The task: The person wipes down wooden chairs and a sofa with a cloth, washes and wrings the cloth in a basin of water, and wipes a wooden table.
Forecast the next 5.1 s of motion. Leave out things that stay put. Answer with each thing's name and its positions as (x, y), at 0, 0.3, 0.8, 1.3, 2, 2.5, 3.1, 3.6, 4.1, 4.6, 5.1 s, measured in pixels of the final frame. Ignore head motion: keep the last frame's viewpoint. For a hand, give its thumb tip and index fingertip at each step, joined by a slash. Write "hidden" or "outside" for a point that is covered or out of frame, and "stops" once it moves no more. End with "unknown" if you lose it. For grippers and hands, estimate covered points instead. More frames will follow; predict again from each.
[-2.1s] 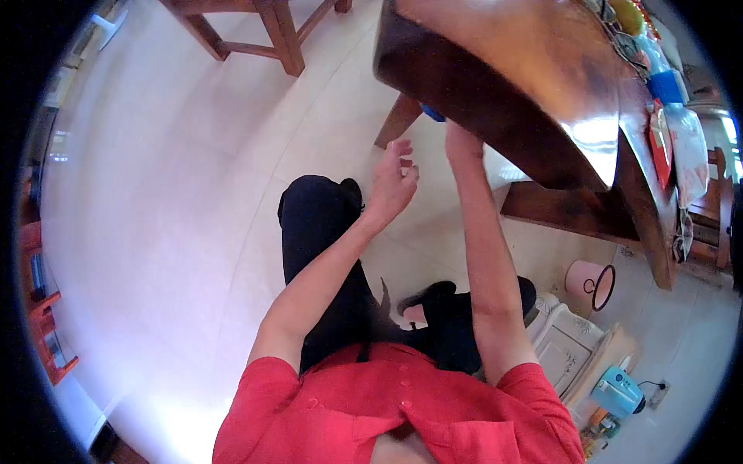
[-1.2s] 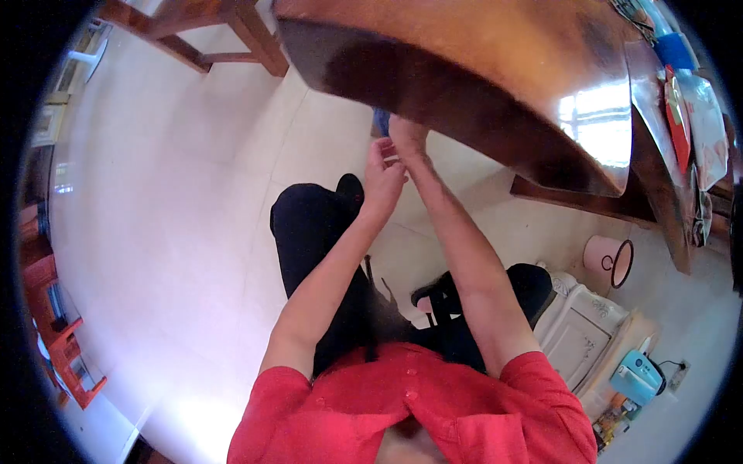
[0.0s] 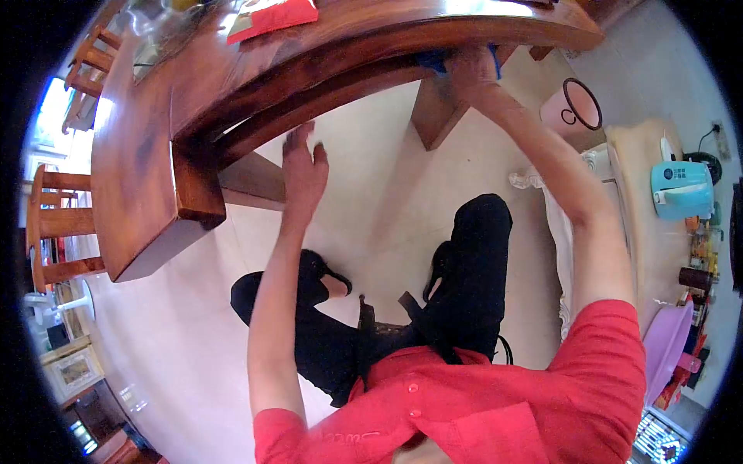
blue cleaning cloth: (455, 60) (481, 77) (440, 66) (471, 96) (461, 106) (422, 80) (253, 152) (374, 91) (227, 225) stops
left hand: (315, 146)/(309, 122) (320, 114)/(310, 94) (316, 113)/(309, 101) (314, 126)/(305, 105) (318, 115)/(307, 100) (310, 127)/(306, 113) (258, 205)/(245, 192) (241, 219)/(238, 213) (236, 215)/(234, 210) (241, 220)/(240, 215) (235, 214)/(232, 205)
right hand: (454, 67)/(452, 49) (467, 76)/(459, 59) (425, 41)/(423, 33) (482, 112)/(473, 100) (450, 109)/(452, 96) (415, 79)/(418, 57) (228, 170)/(223, 157) (385, 92)/(378, 80) (222, 194)/(220, 176) (223, 201)/(225, 186) (239, 220)/(241, 203)

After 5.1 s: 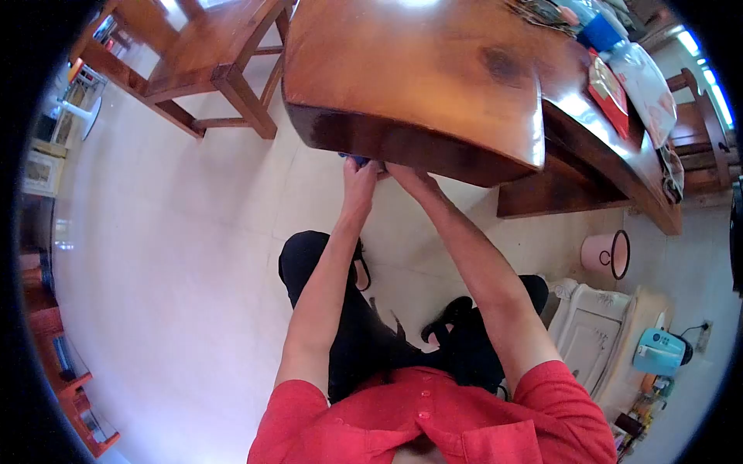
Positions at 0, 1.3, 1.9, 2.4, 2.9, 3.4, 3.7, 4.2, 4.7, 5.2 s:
blue cleaning cloth: (358, 160) (435, 113) (638, 196) (674, 240) (679, 225) (672, 239) (625, 252) (373, 1) outside outside
left hand: (378, 161)/(376, 149) (380, 34)/outside (614, 179)/(630, 143) (590, 165)/(623, 138) (594, 152)/(611, 135) (591, 157)/(608, 136) (655, 180)/(643, 124) (186, 43)/(203, 47) (132, 85)/(152, 85) (124, 9)/(141, 26)
right hand: (372, 167)/(380, 153) (438, 150)/(440, 140) (626, 200)/(643, 180) (677, 230)/(681, 222) (670, 217)/(668, 214) (660, 252)/(660, 249) (645, 225)/(625, 221) (353, 45)/outside outside outside

